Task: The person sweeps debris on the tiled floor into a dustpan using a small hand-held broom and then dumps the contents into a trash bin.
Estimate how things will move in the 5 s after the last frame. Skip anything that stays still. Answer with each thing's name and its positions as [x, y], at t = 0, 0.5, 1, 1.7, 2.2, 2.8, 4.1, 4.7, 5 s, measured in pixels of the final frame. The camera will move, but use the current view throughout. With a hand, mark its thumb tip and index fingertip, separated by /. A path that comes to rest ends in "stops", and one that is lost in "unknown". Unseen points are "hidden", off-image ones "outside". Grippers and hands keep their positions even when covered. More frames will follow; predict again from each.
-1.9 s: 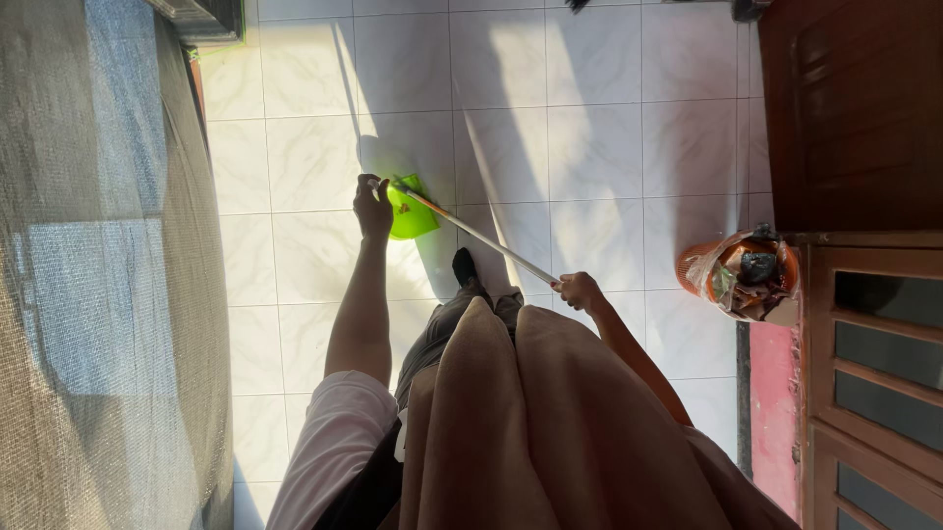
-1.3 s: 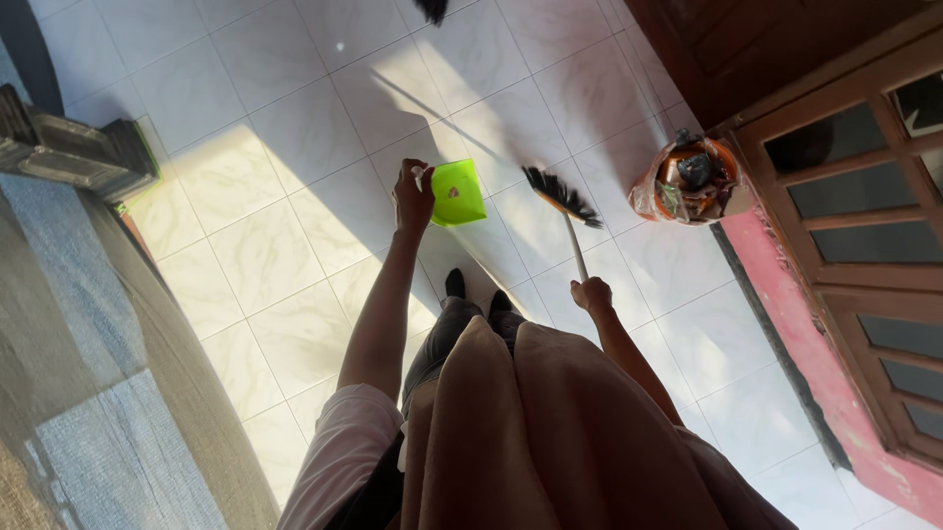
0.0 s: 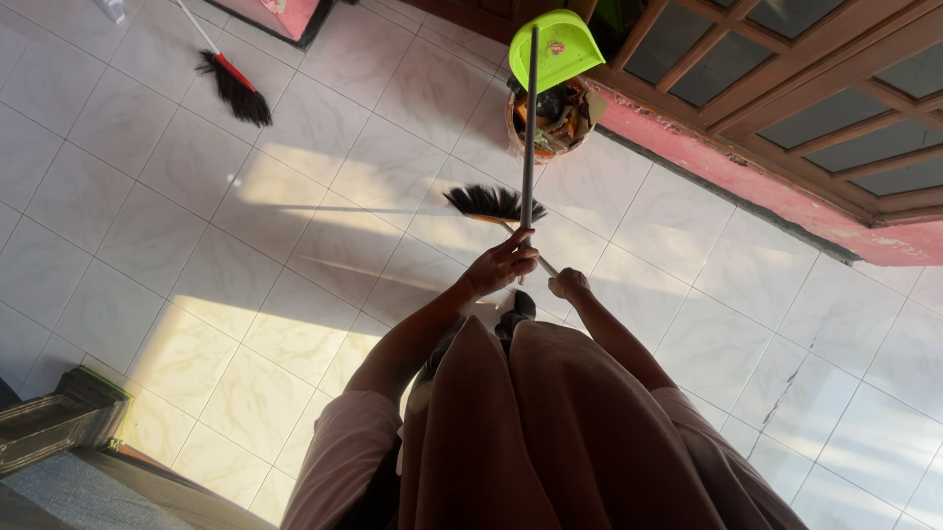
green long-handled dustpan: [551, 52] [564, 60] [538, 79] [473, 189] [419, 208] [393, 283] [406, 495] [416, 495] [414, 492]
black-bristled broom with orange head and pale handle: [507, 227] [519, 229] [556, 218] [603, 236] [561, 205] [519, 241] [454, 379] [533, 289] [465, 343]
left hand: [526, 262]/[529, 265] [546, 268]/[545, 272] [515, 240]/[514, 242] [421, 243]/[417, 250] [397, 258]/[394, 262] [365, 338]/[361, 342] [365, 528]/outside [361, 523]/[351, 527] outside
right hand: [545, 279]/[560, 281] [561, 282]/[575, 283] [617, 288]/[622, 288] [625, 281]/[629, 292] [614, 277]/[615, 281] [615, 294]/[614, 298] [518, 375]/[524, 376] [550, 314]/[558, 319] [508, 350]/[511, 353]

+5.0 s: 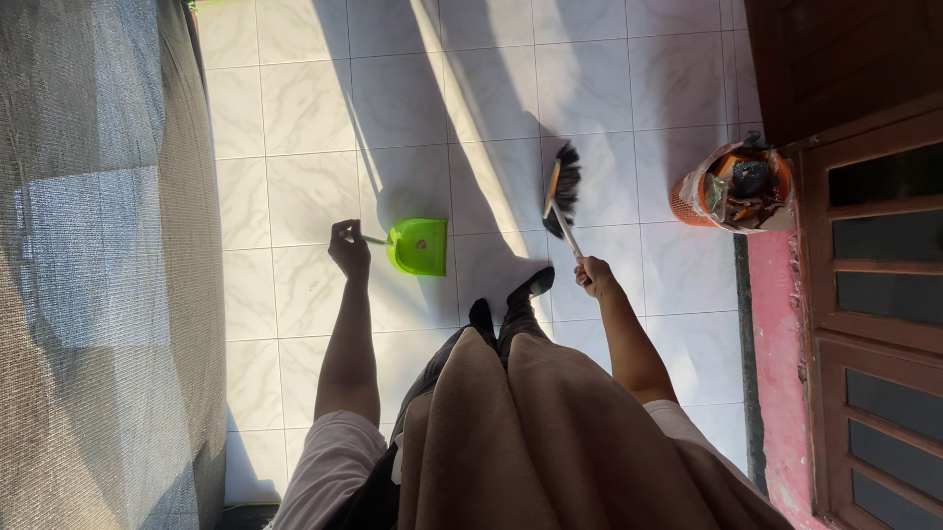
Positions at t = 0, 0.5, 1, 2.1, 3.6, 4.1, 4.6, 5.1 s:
green long-handled dustpan: [417, 246] [411, 249] [408, 258] [440, 272] [448, 288] [419, 283] [326, 324] [306, 335]
black-bristled broom with orange head and pale handle: [558, 213] [586, 214] [546, 244] [508, 227] [546, 323] [538, 281] [468, 259] [403, 300]
left hand: [356, 216]/[352, 218] [364, 226]/[358, 231] [363, 227]/[356, 231] [433, 221]/[406, 194] [424, 243]/[384, 218] [353, 252]/[347, 246] [256, 320]/[244, 312] [220, 336]/[188, 342]
right hand: [577, 254]/[576, 258] [611, 306]/[608, 308] [574, 296]/[572, 301] [561, 297]/[556, 302] [633, 384]/[629, 390] [595, 369]/[599, 379] [516, 296]/[524, 306] [500, 314]/[498, 319]

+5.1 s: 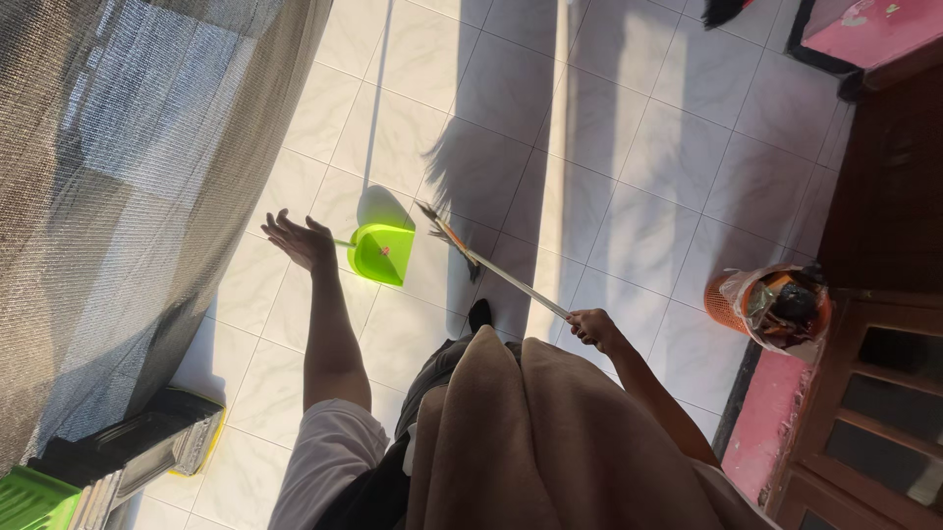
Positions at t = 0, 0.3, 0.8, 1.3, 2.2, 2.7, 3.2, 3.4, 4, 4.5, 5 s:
black-bristled broom with orange head and pale handle: [479, 261] [532, 211] [645, 273] [607, 176] [655, 122] [770, 122] [681, 36] [751, 26] [744, 53] [658, 99] [663, 36]
left hand: [306, 215]/[278, 206] [330, 207]/[272, 205] [534, 162]/[503, 115] [639, 137]/[621, 77] unknown
right hand: [566, 314]/[560, 317] [555, 277]/[558, 282] [628, 322]/[621, 328] [623, 221]/[615, 227] [669, 158]/[673, 164] [718, 173]/[723, 176] [705, 103]/[698, 104] [740, 105]/[739, 108] [764, 72]/[780, 72] [738, 97]/[736, 104] [688, 85]/[694, 92]

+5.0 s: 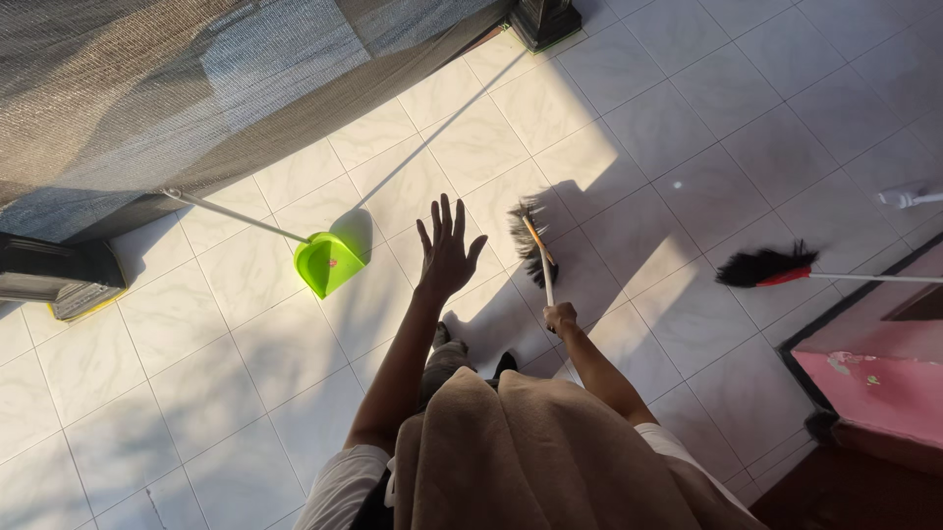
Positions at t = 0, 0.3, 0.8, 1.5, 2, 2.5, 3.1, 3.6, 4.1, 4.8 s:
black-bristled broom with orange head and pale handle: [542, 259] [472, 260] [442, 210] [356, 183] [391, 91] [386, 74] [390, 16] [455, 24] outside outside
left hand: [486, 238]/[458, 201] [457, 201]/[430, 161] [380, 142]/[351, 102] [332, 94]/[299, 57] [345, 17]/outside outside outside outside outside outside
right hand: [539, 310]/[541, 319] [499, 297]/[499, 307] [438, 244]/[441, 248] [397, 197]/[396, 200] [415, 134]/[411, 137] [410, 98]/[408, 100] [398, 27]/[395, 28] [429, 51]/[424, 53] [450, 22]/[446, 23] outside

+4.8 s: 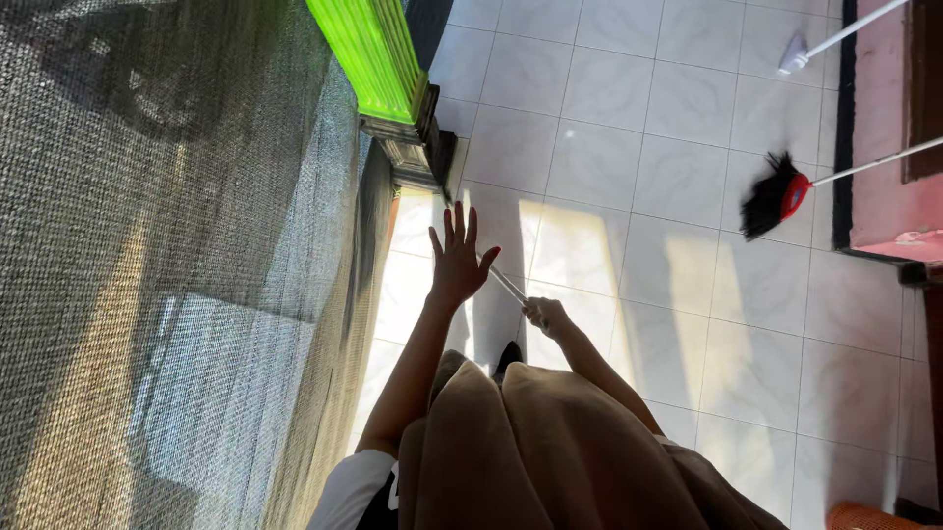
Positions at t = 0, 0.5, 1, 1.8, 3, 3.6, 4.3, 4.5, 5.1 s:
black-bristled broom with orange head and pale handle: [498, 275] [547, 231] [472, 210] [493, 122] [557, 9] outside outside outside outside
left hand: [498, 249]/[469, 210] [484, 187]/[463, 141] [463, 145]/[443, 98] [508, 32]/outside outside outside outside outside outside
right hand: [523, 297]/[521, 304] [530, 279]/[528, 286] [490, 234]/[486, 238] [522, 146]/[525, 150] [557, 40]/[556, 45] outside outside outside outside

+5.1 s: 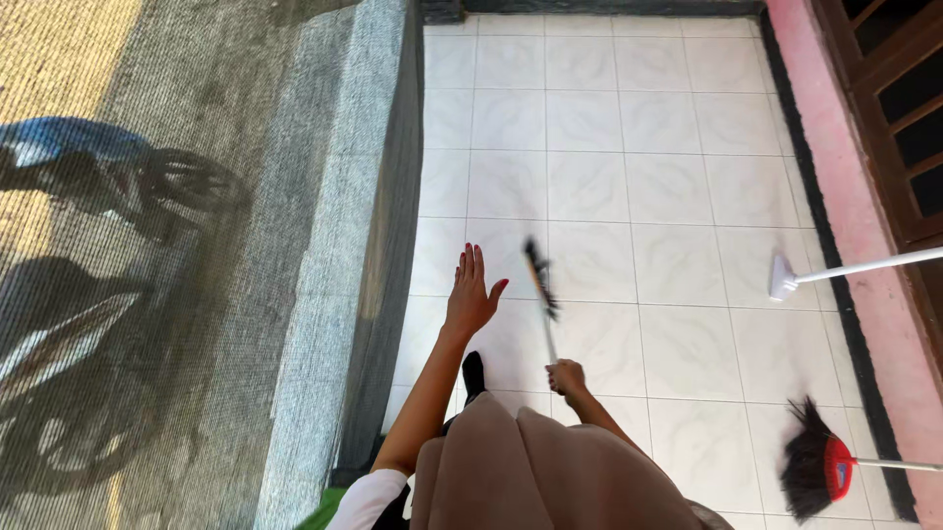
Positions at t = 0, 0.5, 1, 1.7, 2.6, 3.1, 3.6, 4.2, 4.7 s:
black-bristled broom with orange head and pale handle: [544, 299] [502, 257] [484, 212] [547, 133] [519, 64] [495, 54] [470, 31] outside outside
left hand: [507, 281]/[474, 246] [481, 201]/[453, 167] [476, 169]/[449, 137] [493, 82]/[463, 57] outside outside outside outside outside
right hand: [544, 362]/[549, 367] [526, 288]/[528, 292] [506, 247]/[506, 249] [546, 178]/[548, 180] [527, 103]/[524, 106] [510, 82]/[510, 85] [497, 61]/[503, 70] [537, 20]/[536, 23] outside

